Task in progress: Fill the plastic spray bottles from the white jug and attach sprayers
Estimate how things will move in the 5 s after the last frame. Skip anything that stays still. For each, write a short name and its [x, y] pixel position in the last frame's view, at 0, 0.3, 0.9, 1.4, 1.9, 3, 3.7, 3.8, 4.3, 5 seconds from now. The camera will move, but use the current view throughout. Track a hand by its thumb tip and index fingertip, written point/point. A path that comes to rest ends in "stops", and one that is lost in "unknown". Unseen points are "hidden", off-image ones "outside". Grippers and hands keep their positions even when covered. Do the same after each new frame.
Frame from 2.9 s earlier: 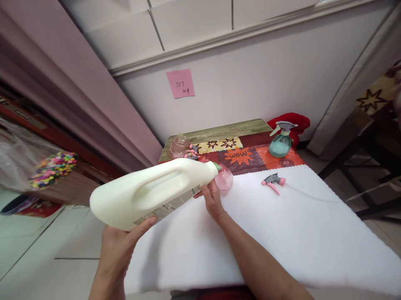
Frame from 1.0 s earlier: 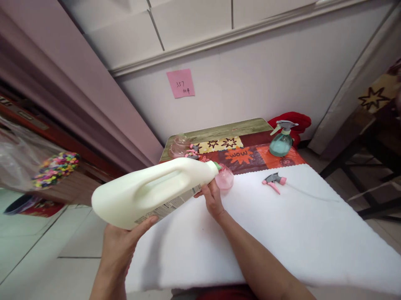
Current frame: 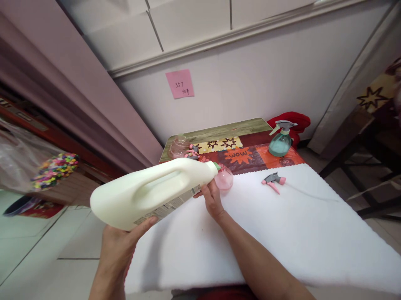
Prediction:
white jug with green spout: [155, 193] [155, 193] [155, 193] [155, 194] [155, 193] [155, 193] [155, 193] [155, 193] [155, 193] [168, 197]
left hand: [156, 211]/[142, 197] [155, 211]/[142, 196] [156, 212]/[143, 198] [156, 212]/[144, 197] [157, 211]/[144, 196] [157, 212]/[144, 197] [158, 212]/[145, 197] [158, 211]/[144, 197] [157, 211]/[144, 197] [164, 218]/[157, 204]
right hand: [201, 185]/[201, 177] [201, 185]/[201, 177] [202, 184]/[201, 177] [202, 184]/[201, 177] [201, 185]/[201, 178] [202, 185]/[201, 177] [202, 185]/[201, 177] [202, 185]/[201, 177] [202, 185]/[201, 178] [190, 195]/[198, 170]

